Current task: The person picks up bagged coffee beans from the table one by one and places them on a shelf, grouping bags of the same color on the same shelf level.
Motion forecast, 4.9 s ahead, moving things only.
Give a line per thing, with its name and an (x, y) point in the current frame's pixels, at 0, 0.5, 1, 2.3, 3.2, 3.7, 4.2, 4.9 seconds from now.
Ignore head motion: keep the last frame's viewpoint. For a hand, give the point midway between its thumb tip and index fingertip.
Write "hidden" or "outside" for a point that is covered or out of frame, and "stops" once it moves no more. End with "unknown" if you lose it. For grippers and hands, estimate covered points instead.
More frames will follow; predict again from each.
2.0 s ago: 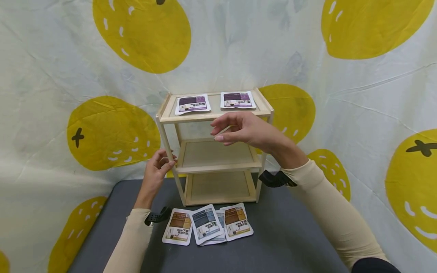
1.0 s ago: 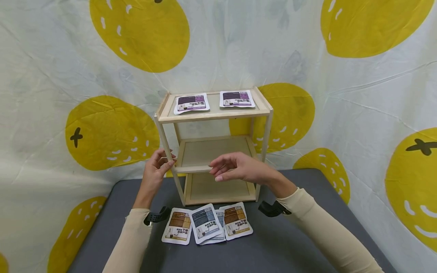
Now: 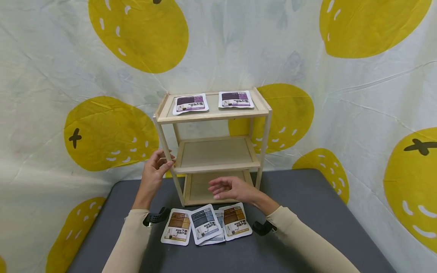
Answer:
blue and white coffee bag stack: (204, 224) (204, 224) (204, 224) (204, 228) (205, 228) (208, 227) (212, 225) (213, 217)
right hand: (216, 192) (214, 197) (211, 205) (205, 224) (209, 224) (211, 223) (214, 219) (218, 211)

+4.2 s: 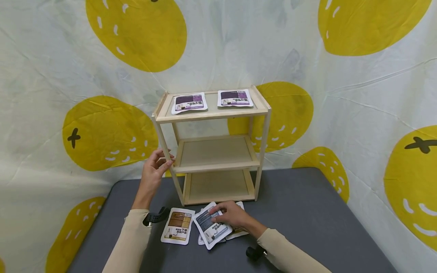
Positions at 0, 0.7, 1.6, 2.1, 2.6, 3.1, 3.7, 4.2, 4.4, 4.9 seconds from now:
blue and white coffee bag stack: (212, 224) (213, 216) (219, 190) (221, 174) (222, 163) (222, 154) (225, 149) stops
right hand: (214, 219) (218, 210) (226, 183) (230, 168) (231, 157) (229, 149) (233, 144) (236, 143) (237, 142) (239, 141)

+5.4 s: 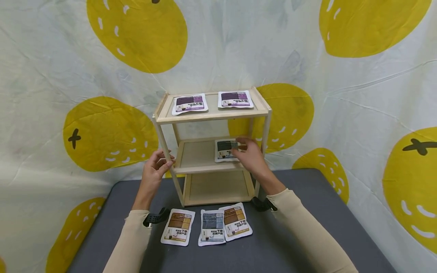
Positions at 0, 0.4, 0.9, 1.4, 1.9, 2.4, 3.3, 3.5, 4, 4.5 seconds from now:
right hand: (238, 145) (238, 151) (229, 164) (219, 182) (216, 197) (216, 207) (219, 220) (217, 221) (215, 219) (215, 223)

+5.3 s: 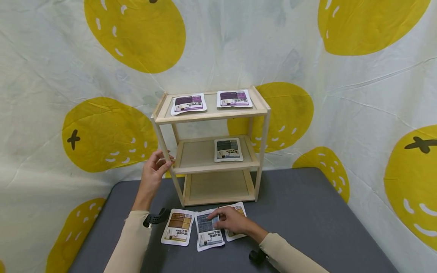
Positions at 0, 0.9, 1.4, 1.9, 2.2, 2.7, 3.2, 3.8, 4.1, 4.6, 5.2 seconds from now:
blue and white coffee bag stack: (209, 229) (211, 228) (213, 219) (215, 205) (215, 194) (213, 179) (210, 168) (206, 157) (203, 153) (199, 151) (196, 151)
right hand: (214, 225) (216, 222) (219, 213) (223, 200) (224, 190) (222, 175) (221, 164) (216, 152) (213, 147) (210, 144) (208, 146)

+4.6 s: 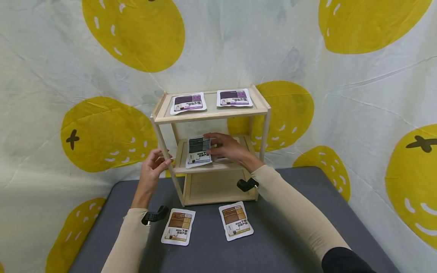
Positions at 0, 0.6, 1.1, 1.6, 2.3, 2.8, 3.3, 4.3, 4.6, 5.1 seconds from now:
right hand: (210, 144) (208, 145) (209, 148) (211, 148) (216, 157) (213, 172) (206, 186) (197, 203) (195, 208) (193, 213)

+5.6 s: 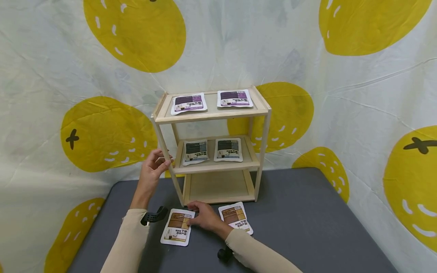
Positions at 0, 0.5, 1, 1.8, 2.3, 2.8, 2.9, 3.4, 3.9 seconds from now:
brown and white coffee bag stack: (178, 227) (178, 228) (180, 226) (190, 224) (194, 220) (199, 214) (200, 212) (208, 202) (218, 191)
right hand: (190, 216) (189, 220) (188, 218) (194, 218) (198, 215) (204, 208) (205, 206) (214, 197) (224, 184)

